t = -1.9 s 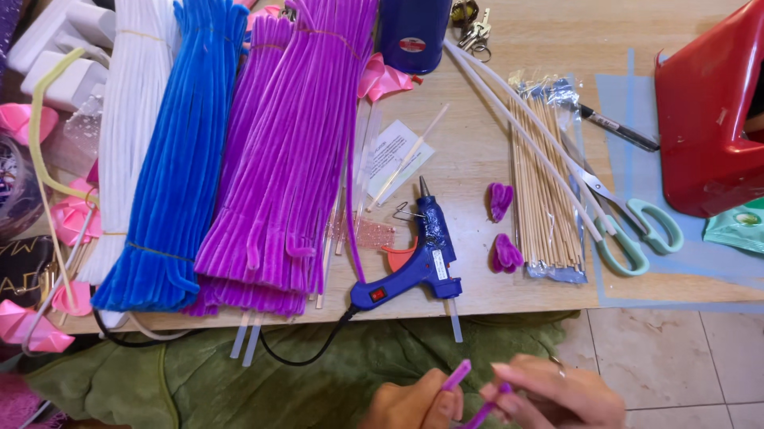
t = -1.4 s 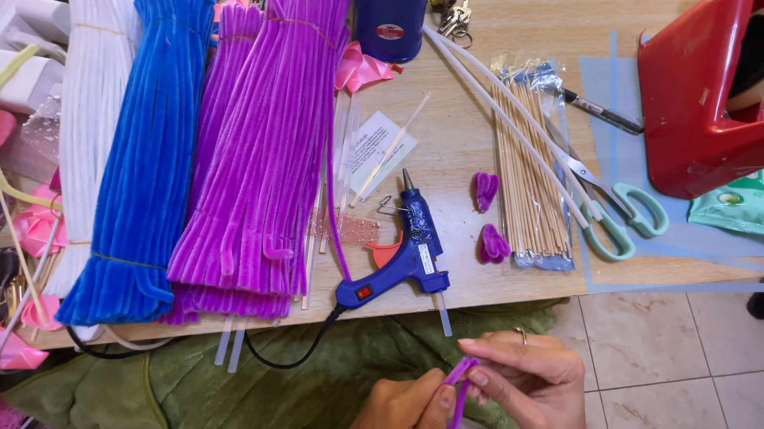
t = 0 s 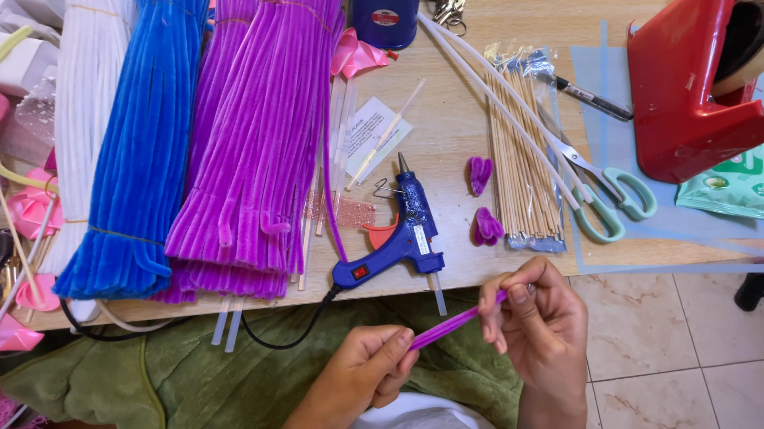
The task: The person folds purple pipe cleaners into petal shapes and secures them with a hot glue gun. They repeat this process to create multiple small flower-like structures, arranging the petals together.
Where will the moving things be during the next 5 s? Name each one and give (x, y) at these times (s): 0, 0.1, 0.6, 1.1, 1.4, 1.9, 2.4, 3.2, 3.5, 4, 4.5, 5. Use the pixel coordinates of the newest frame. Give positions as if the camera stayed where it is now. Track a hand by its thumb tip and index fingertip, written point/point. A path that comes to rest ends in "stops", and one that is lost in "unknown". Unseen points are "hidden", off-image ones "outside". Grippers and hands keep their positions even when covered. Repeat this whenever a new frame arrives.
purple pipe cleaner: (456, 322) (456, 322) (468, 329) (478, 341) (487, 350) (496, 355) (495, 337) (466, 348) (446, 365) (442, 360) (440, 355) (444, 364)
left hand: (412, 334)/(400, 373) (408, 335)/(395, 371) (414, 351)/(434, 377) (424, 374)/(429, 402) (430, 385)/(433, 419) (435, 392)/(432, 417) (423, 377)/(429, 376) (461, 423)/(458, 424) (434, 405)/(453, 399) outside/(451, 426) (437, 379)/(441, 378) (437, 380)/(439, 378)
right hand: (512, 287)/(510, 293) (516, 288)/(515, 294) (540, 288)/(538, 295) (555, 294)/(550, 297) (565, 301)/(559, 303) (577, 311)/(571, 311) (578, 297)/(571, 298) (507, 305)/(500, 306) (498, 302)/(491, 300) (484, 313)/(478, 309) (472, 348)/(470, 334) (478, 373)/(462, 361)

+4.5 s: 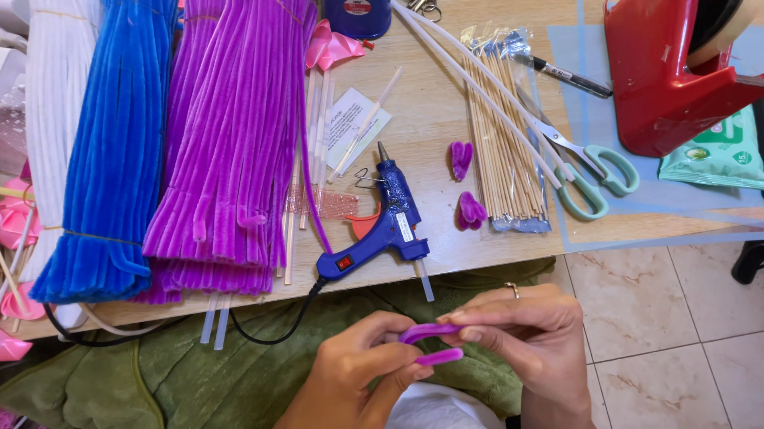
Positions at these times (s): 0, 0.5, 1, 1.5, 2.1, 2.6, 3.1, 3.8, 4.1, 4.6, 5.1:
purple pipe cleaner: (427, 341) (431, 349) (440, 368) (448, 329) (454, 322) (455, 321) (455, 320) (466, 333) (453, 338) (433, 366) (423, 366)
left hand: (425, 364)/(429, 363) (425, 366)/(428, 363) (437, 383)/(419, 403) (438, 354)/(439, 375) (431, 337)/(449, 311) (438, 338)/(432, 322) (443, 336)/(432, 331) (452, 349)/(439, 343) (427, 352)/(422, 344) (382, 358)/(378, 365) (416, 355)/(408, 359)
right hand: (459, 331)/(456, 318) (464, 355)/(448, 345) (462, 379)/(442, 359) (477, 308)/(466, 305) (493, 305)/(481, 298) (496, 305)/(482, 297) (488, 300)/(474, 293) (500, 311)/(489, 305) (495, 325)/(479, 318) (470, 371)/(444, 359) (417, 379)/(417, 389)

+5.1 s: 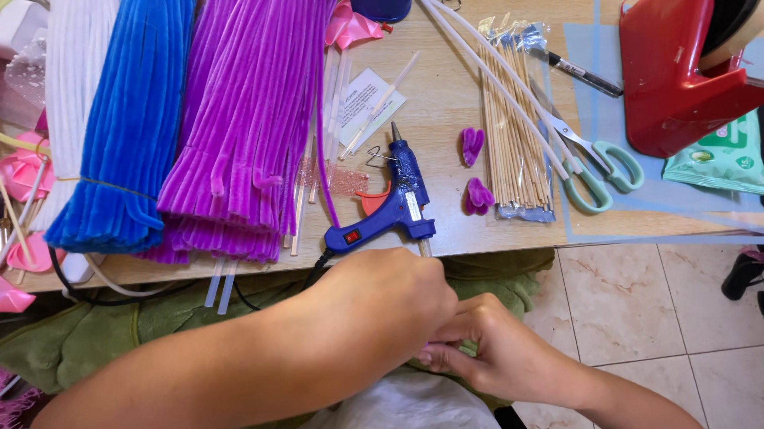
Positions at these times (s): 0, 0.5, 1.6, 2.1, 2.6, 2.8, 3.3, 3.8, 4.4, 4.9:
purple pipe cleaner: (421, 340) (412, 342) (443, 303) (443, 300) (435, 296) (435, 301) (425, 297) (425, 304) (432, 308) (432, 314)
left hand: (413, 331)/(405, 335) (403, 313)/(391, 302) (403, 308)/(408, 297) (418, 316)/(416, 313) (418, 322)/(407, 321) (419, 326)/(402, 321) (420, 334)/(429, 308) (428, 338)/(430, 324) (433, 340)/(438, 328) (427, 344)/(424, 338)
right hand: (414, 351)/(413, 362) (408, 360)/(406, 371) (431, 324)/(423, 325) (429, 324)/(420, 328) (417, 327)/(413, 340) (416, 334)/(407, 336) (420, 334)/(415, 343) (423, 337)/(432, 345) (433, 340)/(438, 319) (419, 339)/(440, 330)

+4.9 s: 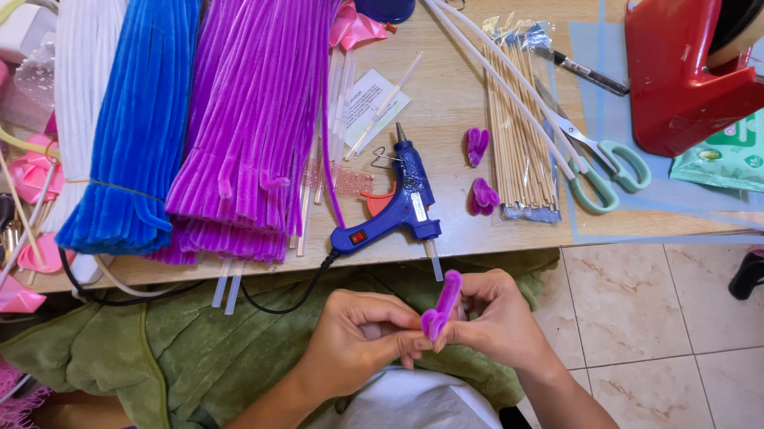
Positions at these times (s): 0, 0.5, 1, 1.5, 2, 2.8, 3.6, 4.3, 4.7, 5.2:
purple pipe cleaner: (439, 313) (438, 309) (426, 292) (417, 279) (409, 279) (436, 288) (418, 298) (427, 331) (427, 329) (422, 325)
left hand: (434, 344)/(431, 338) (433, 341)/(438, 344) (429, 320)/(429, 314) (424, 306)/(427, 298) (424, 305)/(431, 301) (421, 299)/(425, 297) (419, 329)/(426, 337) (427, 359)/(432, 368) (432, 360)/(439, 361) (433, 353)/(437, 355)
right hand: (427, 339)/(447, 330) (435, 348)/(442, 321) (432, 322)/(431, 308) (429, 309)/(424, 297) (438, 314)/(426, 292) (427, 298)/(427, 296) (452, 300)/(453, 254) (463, 315)/(432, 283) (445, 316)/(435, 292) (429, 318)/(425, 309)

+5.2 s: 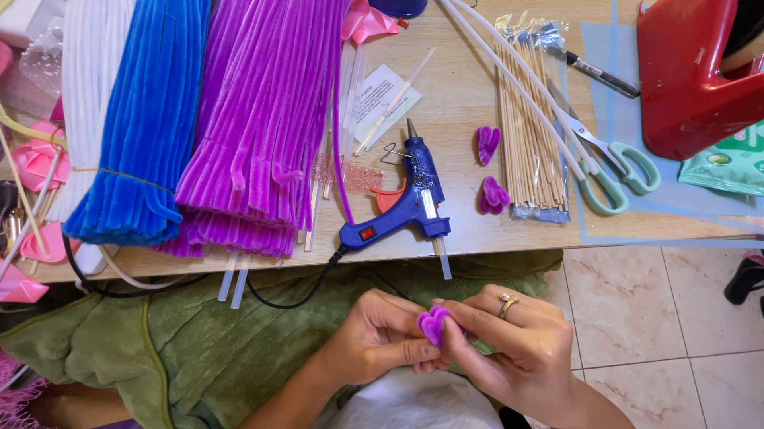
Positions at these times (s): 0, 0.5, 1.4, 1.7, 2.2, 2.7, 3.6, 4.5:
purple pipe cleaner: (432, 324) (437, 315) (437, 314) (436, 311) (433, 311) (438, 353) (442, 377) (449, 314)
left hand: (442, 352)/(446, 354) (439, 342)/(446, 348) (443, 332)/(450, 337) (442, 327)/(450, 333) (442, 327)/(443, 338) (438, 381)/(443, 378) (438, 398)/(445, 400) (440, 339)/(437, 342)
right hand: (441, 317)/(437, 308) (456, 318)/(433, 314) (447, 318)/(431, 311) (445, 319)/(430, 308) (442, 318)/(430, 307) (462, 352)/(416, 331) (462, 366)/(446, 364) (435, 312)/(417, 309)

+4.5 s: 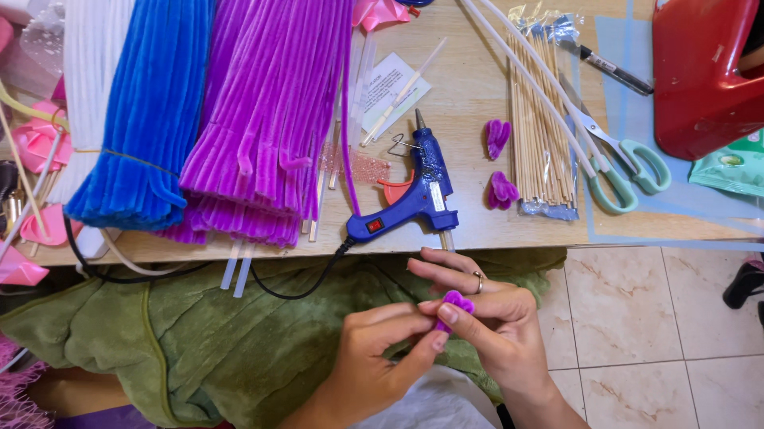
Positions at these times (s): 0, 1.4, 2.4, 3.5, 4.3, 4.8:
purple pipe cleaner: (454, 310) (520, 265) (494, 263) (493, 265) stops
blue hot glue gun: (424, 192) (407, 228) (425, 339) (419, 351) (418, 350) (411, 351)
left hand: (444, 334)/(440, 338) (434, 261)/(390, 214) (453, 370)/(399, 327) (448, 382)/(400, 333) (447, 382)/(395, 338) (439, 375)/(387, 342)
right hand: (440, 307)/(421, 304) (527, 259)/(504, 253) (500, 250)/(475, 248) (502, 251)/(480, 250) stops

